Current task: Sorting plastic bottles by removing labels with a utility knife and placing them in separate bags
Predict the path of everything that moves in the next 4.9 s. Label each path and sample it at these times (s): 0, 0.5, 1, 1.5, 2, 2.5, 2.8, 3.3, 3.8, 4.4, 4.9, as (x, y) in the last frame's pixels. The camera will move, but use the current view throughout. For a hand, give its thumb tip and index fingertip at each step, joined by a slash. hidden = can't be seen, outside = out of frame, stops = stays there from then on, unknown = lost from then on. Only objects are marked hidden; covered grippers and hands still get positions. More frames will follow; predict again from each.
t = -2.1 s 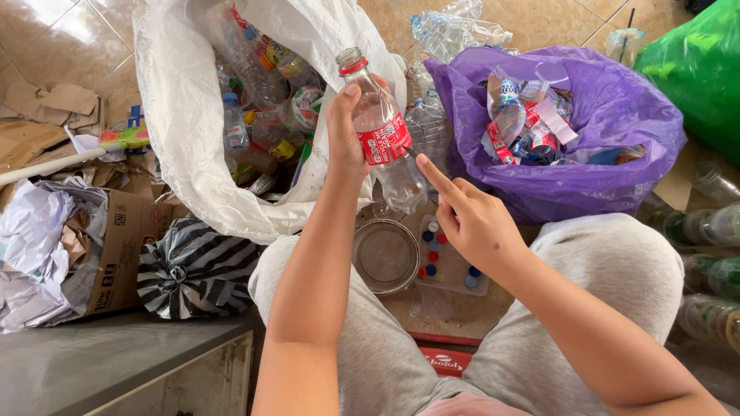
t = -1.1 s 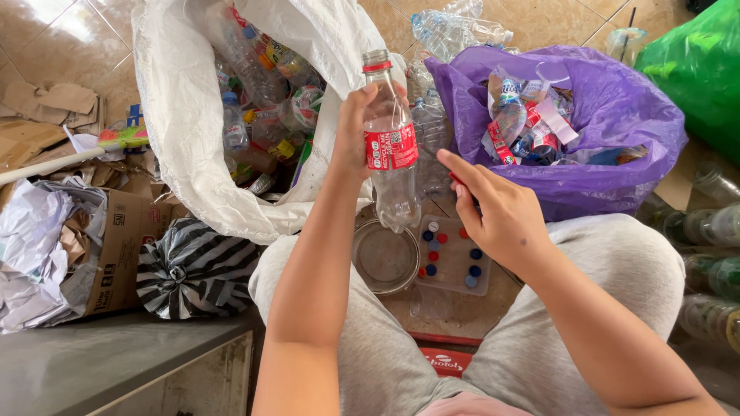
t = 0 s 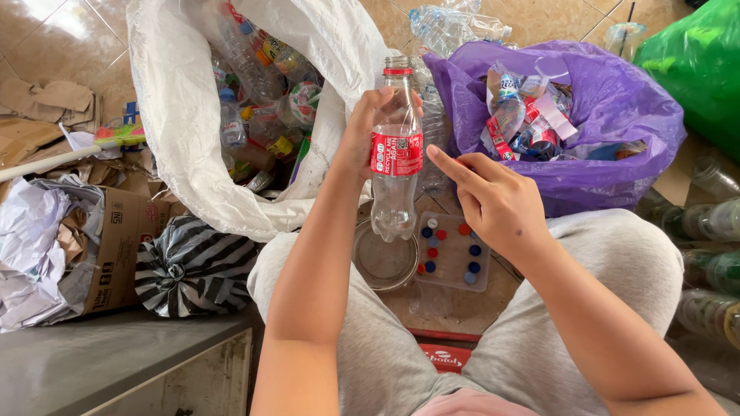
clear plastic Coca-Cola bottle: (397, 150) (392, 144) (394, 135) (393, 131) (389, 129) (387, 139) (385, 139) (383, 141) (369, 136) (371, 134) (427, 150)
red utility knife: hidden (457, 181) (454, 175) (454, 175) (452, 176) (458, 173) (456, 175) hidden hidden (505, 151) (483, 168)
piece of red and white bottle label: (410, 154) (407, 146) (408, 141) (407, 137) (403, 133) (402, 139) (400, 139) (399, 140) (406, 126) (387, 131) (438, 150)
left hand: (387, 90)/(416, 102) (375, 83)/(408, 93) (370, 97)/(391, 84) (368, 97)/(386, 85) (361, 96)/(380, 81) (368, 85)/(395, 83) (368, 83)/(395, 85) (364, 84)/(391, 85) (341, 73)/(380, 82) (336, 72)/(381, 71) (407, 90)/(432, 84)
right hand: (466, 173)/(427, 149) (465, 179)/(428, 149) (452, 188)/(442, 138) (450, 191)/(441, 138) (451, 192)/(439, 142) (464, 185)/(428, 156) (460, 189)/(425, 158) (457, 194)/(423, 159) (454, 202)/(422, 166) (495, 157)/(485, 132) (474, 163)/(464, 162)

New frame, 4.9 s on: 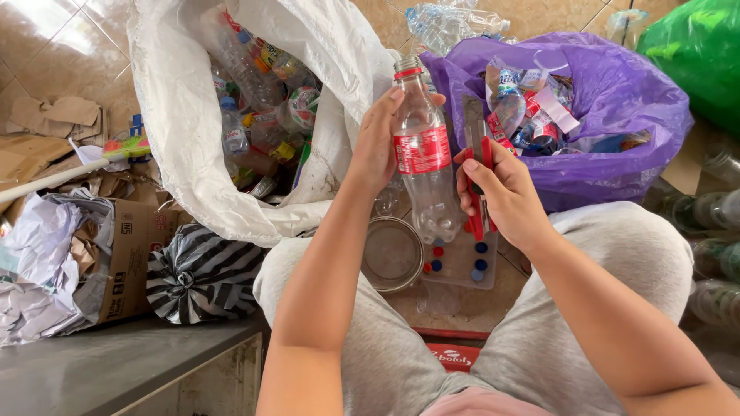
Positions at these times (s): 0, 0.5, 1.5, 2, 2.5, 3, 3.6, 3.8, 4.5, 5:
clear plastic Coca-Cola bottle: (422, 150) (414, 147) (406, 141) (395, 137) (387, 132) (388, 135) (436, 165) (433, 169) (443, 170) (437, 171)
red utility knife: (478, 165) (468, 160) (442, 171) (432, 176) (430, 178) (477, 159) (484, 160) (493, 144) (505, 149) (506, 151)
piece of red and white bottle label: (432, 149) (422, 149) (417, 143) (406, 137) (400, 133) (394, 135) (454, 150) (462, 145) (474, 143) (473, 149)
left hand: (399, 92)/(423, 85) (378, 90)/(408, 85) (382, 87)/(400, 96) (359, 80)/(383, 90) (344, 76)/(371, 83) (347, 76)/(375, 79) (398, 102)/(428, 104) (398, 102)/(426, 103) (401, 107)/(433, 102) (389, 108)/(428, 113)
right hand: (468, 160)/(459, 160) (474, 169)/(465, 128) (451, 193)/(434, 143) (448, 200)/(426, 150) (445, 202)/(423, 153) (463, 178)/(483, 122) (449, 171)/(467, 166) (465, 151)/(474, 163) (480, 147)/(484, 160) (476, 146)/(486, 159)

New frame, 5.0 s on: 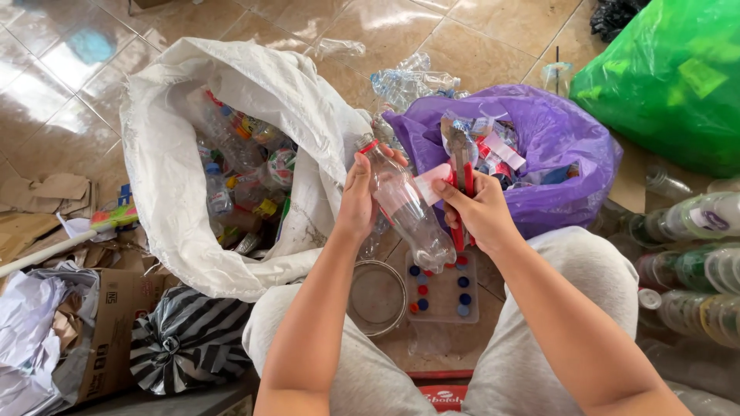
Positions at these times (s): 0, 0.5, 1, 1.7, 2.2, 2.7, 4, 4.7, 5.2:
clear plastic Coca-Cola bottle: (404, 205) (398, 206) (322, 209) (322, 210) (321, 203) (316, 213) (414, 207) (408, 199) (413, 199)
red utility knife: (461, 183) (459, 187) (556, 150) (509, 173) (495, 193) (526, 190) (467, 188) (468, 199) (471, 203)
piece of red and white bottle label: (434, 183) (418, 186) (540, 126) (468, 163) (464, 185) (505, 174) stops
left hand: (355, 153)/(390, 155) (353, 145)/(389, 152) (259, 146)/(292, 153) (257, 151)/(293, 151) (252, 148)/(290, 144) (248, 159)/(285, 154) (382, 167)/(380, 154) (386, 163)/(391, 141) (397, 170)/(392, 147)
right hand: (435, 180)/(445, 191) (433, 181)/(441, 192) (552, 124)/(549, 132) (486, 160)/(497, 168) (474, 188)/(482, 187) (515, 164)/(519, 173) (445, 204)/(439, 185) (459, 202)/(453, 192) (460, 207)/(452, 199)

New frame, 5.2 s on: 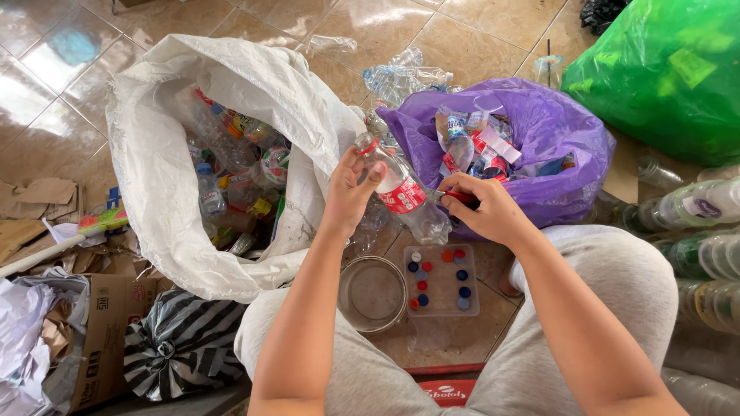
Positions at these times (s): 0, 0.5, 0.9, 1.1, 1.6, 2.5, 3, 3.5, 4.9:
clear plastic Coca-Cola bottle: (401, 193) (409, 195) (407, 197) (410, 213) (407, 188) (394, 184) (390, 184) (388, 184) (389, 223)
red utility knife: (458, 196) (458, 199) (459, 204) (456, 201) (478, 180) (453, 202) (451, 196) (440, 216) (443, 233)
left hand: (384, 165)/(380, 142) (413, 172)/(384, 169) (407, 166)/(373, 172) (393, 158)/(379, 172) (376, 156)/(353, 184) (347, 151)/(338, 181) (349, 152)/(340, 182) (344, 149)/(336, 179) (361, 173)/(350, 190)
right hand: (447, 200)/(440, 193) (435, 215)/(444, 194) (429, 214)/(447, 202) (431, 211)/(448, 203) (451, 182)/(467, 189) (423, 212)/(442, 198) (426, 196)/(446, 200) (404, 224)/(437, 220) (410, 250)/(441, 239)

